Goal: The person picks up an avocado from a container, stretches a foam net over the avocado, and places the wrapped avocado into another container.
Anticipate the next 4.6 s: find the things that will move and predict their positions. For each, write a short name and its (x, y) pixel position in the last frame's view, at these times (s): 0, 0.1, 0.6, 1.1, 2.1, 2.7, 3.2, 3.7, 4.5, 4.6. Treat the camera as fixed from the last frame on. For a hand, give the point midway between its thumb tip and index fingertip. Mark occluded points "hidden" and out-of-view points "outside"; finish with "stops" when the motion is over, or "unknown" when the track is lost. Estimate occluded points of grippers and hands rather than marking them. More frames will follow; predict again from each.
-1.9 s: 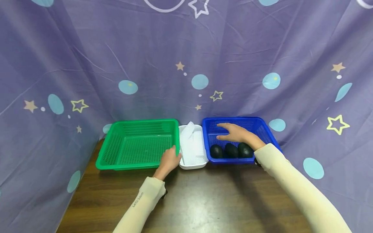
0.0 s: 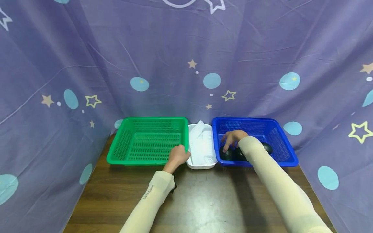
dark green avocado: (226, 154) (226, 154) (226, 154) (226, 154) (226, 154) (226, 154) (230, 156) (231, 154) (236, 143) (237, 141)
right hand: (218, 147) (218, 148) (217, 151) (218, 152) (219, 152) (220, 151) (220, 151) (221, 149) (226, 138) (228, 136)

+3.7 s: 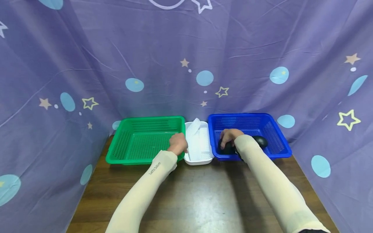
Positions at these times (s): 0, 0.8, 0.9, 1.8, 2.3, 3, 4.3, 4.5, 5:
dark green avocado: (226, 148) (229, 136) (230, 134) (220, 143) (213, 163) (207, 177) stops
left hand: (180, 148) (179, 148) (180, 149) (189, 137) (192, 138) (195, 143) (195, 147) (194, 148) (192, 149)
right hand: (217, 144) (222, 133) (223, 131) (216, 142) (206, 163) (201, 176) (204, 177) stops

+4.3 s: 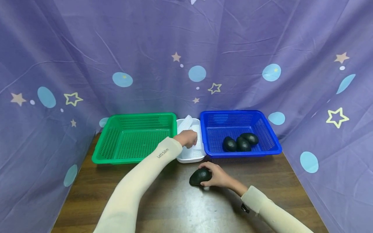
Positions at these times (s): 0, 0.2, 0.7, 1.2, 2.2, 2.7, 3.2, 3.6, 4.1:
white foam net sleeve: hidden hidden hidden hidden hidden (188, 146) (196, 137) (195, 132) (196, 122)
left hand: (187, 145) (186, 146) (183, 147) (183, 142) (184, 140) (184, 138) (184, 129) (187, 124) (187, 119)

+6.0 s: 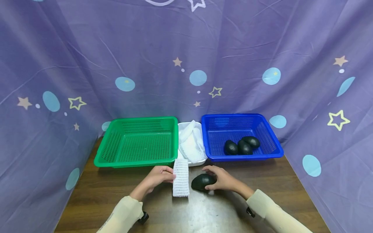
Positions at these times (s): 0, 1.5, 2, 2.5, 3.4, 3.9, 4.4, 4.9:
dark green avocado: (203, 182) hidden (204, 190) (203, 199) (207, 186) (206, 187) (204, 187) (202, 188)
white foam net sleeve: (181, 177) (182, 184) stops
left hand: (171, 175) (173, 182) stops

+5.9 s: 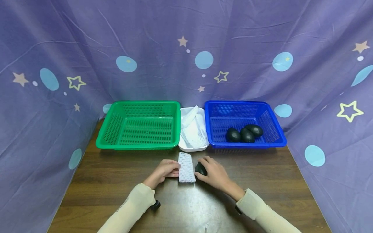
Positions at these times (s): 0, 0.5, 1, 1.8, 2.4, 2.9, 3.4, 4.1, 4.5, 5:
white foam net sleeve: (186, 168) (186, 166) (186, 161) (189, 160) (191, 160) (193, 159) (193, 158) (193, 159) (197, 161) (185, 157)
left hand: (176, 167) (176, 166) (181, 165) (174, 162) (179, 159) (187, 160) (182, 160) (182, 156) (190, 157) (175, 156)
right hand: (192, 167) (185, 174) (186, 168) (196, 156) (197, 156) (189, 156) (195, 153) (195, 157) (193, 154) (188, 156)

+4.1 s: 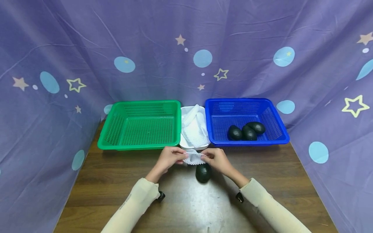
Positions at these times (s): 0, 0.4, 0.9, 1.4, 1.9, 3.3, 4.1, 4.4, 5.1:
dark green avocado: (203, 173) (203, 173) (203, 173) (203, 173) (203, 173) (204, 172) (203, 172) (205, 171) (204, 160)
white foam net sleeve: (194, 158) (198, 160) (187, 157) (187, 159) (190, 158) (192, 159) (193, 160) (194, 160) (191, 164)
left hand: (183, 155) (191, 157) (176, 156) (176, 160) (182, 157) (185, 156) (185, 157) stops
right hand: (196, 156) (194, 153) (189, 155) (190, 155) (192, 154) (199, 172) (198, 173) (199, 171) (198, 161)

